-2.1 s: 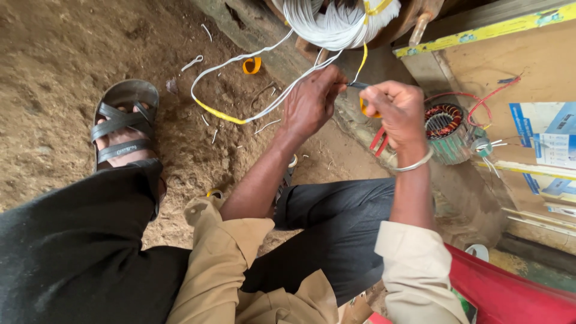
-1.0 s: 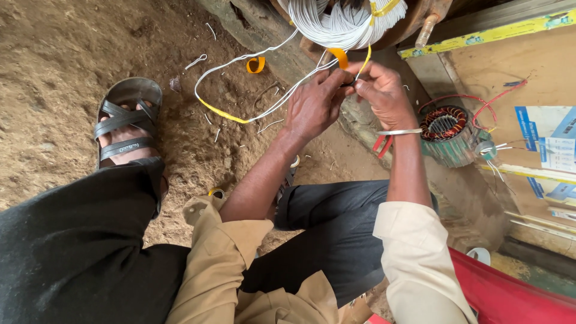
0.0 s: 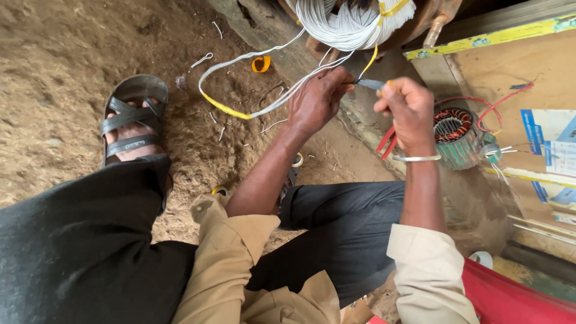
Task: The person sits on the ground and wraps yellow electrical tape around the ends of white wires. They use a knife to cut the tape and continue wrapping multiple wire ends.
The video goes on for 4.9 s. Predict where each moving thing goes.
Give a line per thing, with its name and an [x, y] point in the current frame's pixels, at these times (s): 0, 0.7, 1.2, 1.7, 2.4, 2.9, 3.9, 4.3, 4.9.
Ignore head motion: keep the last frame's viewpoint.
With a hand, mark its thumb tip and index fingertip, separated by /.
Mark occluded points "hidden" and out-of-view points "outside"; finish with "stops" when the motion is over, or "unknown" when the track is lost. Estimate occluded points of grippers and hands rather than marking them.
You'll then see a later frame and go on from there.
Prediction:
yellow electrical tape roll: [297, 160] [297, 160] [297, 160] [297, 160] [297, 160] [297, 160] [297, 160] [297, 160] [318, 138]
orange-backed tape strip: [382, 91] [458, 39] [328, 125] stops
spliced wire lead with black and yellow tape: [357, 80] [361, 69] [359, 76] [366, 78] [362, 90] [356, 91] [405, 112] [440, 137] [440, 137]
left hand: [349, 88]/[346, 82] [340, 86]/[353, 70] [355, 84]/[350, 80] [360, 85]/[356, 74] [338, 100]/[348, 77] [328, 98]/[331, 89] [329, 91]/[328, 84] [333, 151]/[332, 138] [327, 171]/[328, 151]
right hand: [381, 87]/[377, 92] [432, 46]/[424, 43] [365, 77]/[358, 59] [351, 151]/[348, 148] [366, 160]/[366, 152] [356, 89]/[344, 80] [359, 94]/[362, 90] [297, 161]/[304, 147] [321, 136]/[330, 135]

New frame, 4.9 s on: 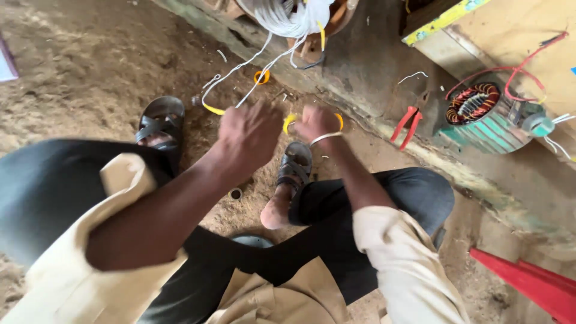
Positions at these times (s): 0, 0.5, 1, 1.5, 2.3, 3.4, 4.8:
yellow electrical tape roll: [292, 124] [409, 165] [401, 103] [367, 138] [305, 75] [296, 81] [296, 81]
spliced wire lead with black and yellow tape: [321, 59] [321, 59] [321, 59] [321, 59] [313, 58] [302, 51] [300, 49]
white wire loop with yellow taped joint: [213, 109] [213, 109] [213, 109] [213, 109] [216, 79] [195, 94] [192, 92]
left hand: [266, 137]/[267, 121] [404, 188]/[419, 139] [391, 139]/[374, 121] [287, 115]/[293, 100] [294, 68]/[294, 73] [285, 67]/[295, 63] [286, 63]/[292, 62]
right hand: [295, 123]/[306, 121] [420, 153]/[435, 150] [398, 132]/[402, 90] [368, 150]/[363, 125] [298, 84]/[312, 72] [289, 88]/[304, 72] [290, 83]/[314, 67]

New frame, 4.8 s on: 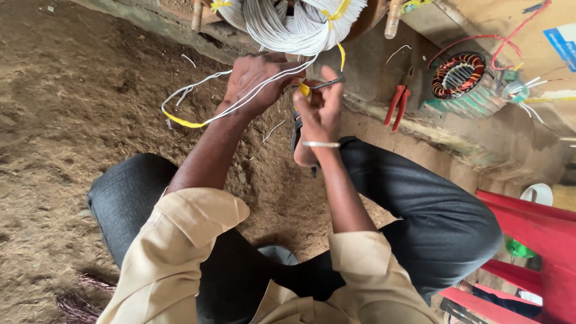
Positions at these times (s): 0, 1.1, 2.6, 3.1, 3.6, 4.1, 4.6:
yellow electrical tape roll: [304, 90] [312, 84] [320, 68] [324, 78] [317, 93] [308, 91] [315, 76]
left hand: [294, 74]/[299, 70] [295, 67]/[304, 67] [296, 70]/[302, 68] [298, 75]/[298, 73] [297, 76]/[303, 67] [305, 89]/[303, 65] [302, 85]/[302, 78]
right hand: [298, 94]/[322, 71] [317, 61]/[336, 50] [315, 81]/[335, 70] [328, 99]/[330, 81] [313, 108]/[330, 79] [313, 73]/[328, 53] [327, 95]/[340, 75]

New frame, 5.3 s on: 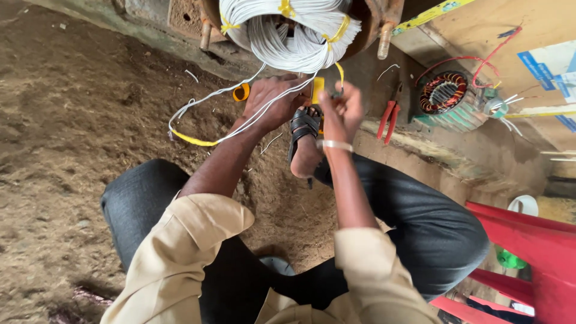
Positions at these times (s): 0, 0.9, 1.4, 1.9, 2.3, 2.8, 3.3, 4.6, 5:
yellow electrical tape roll: [318, 90] [314, 111] [319, 95] [316, 90] [319, 112] [318, 102] [326, 87] [321, 93] [323, 111]
right hand: [322, 93]/[338, 83] [316, 93]/[325, 79] [325, 93]/[336, 70] [316, 96]/[326, 93] [317, 92]/[326, 78] [320, 87]/[330, 73] [327, 86]/[343, 74] [325, 79]/[339, 61] [325, 119]/[346, 92]

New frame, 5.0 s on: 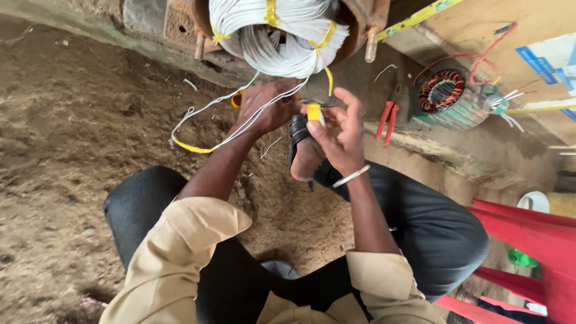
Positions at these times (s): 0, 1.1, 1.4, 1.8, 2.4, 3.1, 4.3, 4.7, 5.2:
yellow electrical tape roll: [315, 114] [317, 92] [312, 100] [321, 88] [318, 99] [316, 102] [329, 105] [320, 116] [315, 98]
white wire loop with yellow taped joint: [191, 148] [191, 150] [187, 146] [211, 165] [189, 155] stops
left hand: [306, 110]/[294, 96] [304, 112]/[289, 98] [304, 111]/[291, 99] [305, 127]/[300, 93] [312, 120]/[308, 102] [302, 115]/[303, 103] [315, 119]/[312, 105] [312, 112]/[312, 104] [313, 139]/[310, 99]
right hand: [317, 122]/[337, 94] [310, 91]/[327, 69] [316, 126]/[335, 97] [319, 98]/[325, 82] [319, 120]/[317, 87] [311, 114]/[324, 107] [319, 115]/[323, 88] [330, 130]/[323, 120] [317, 107]/[335, 99]

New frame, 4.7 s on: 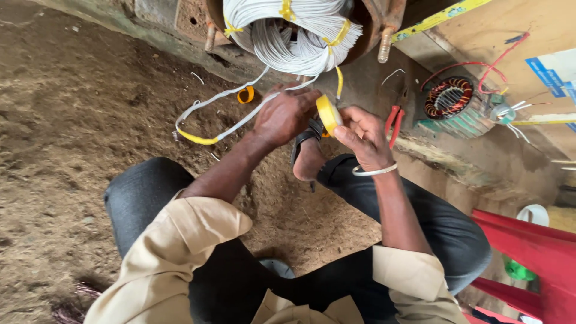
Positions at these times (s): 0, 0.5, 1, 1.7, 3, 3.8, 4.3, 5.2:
yellow electrical tape roll: [329, 114] [326, 95] [346, 113] [331, 95] [345, 108] [343, 94] [346, 109] [329, 99]
spliced wire lead with black and yellow tape: [338, 99] [340, 95] [342, 101] [340, 87] [338, 99] [340, 94] [343, 99] [340, 87]
left hand: [322, 110]/[322, 102] [321, 137]/[320, 96] [324, 115]/[318, 104] [328, 116]/[321, 105] [324, 115]/[320, 106] [329, 123]/[318, 106] [335, 114]/[319, 109] [325, 114]/[320, 102]
right hand: [339, 129]/[332, 119] [327, 105]/[345, 98] [335, 118]/[347, 91] [326, 72]/[348, 55] [333, 110]/[333, 86] [324, 87]/[335, 78] [348, 112]/[348, 83] [346, 108]/[356, 74]

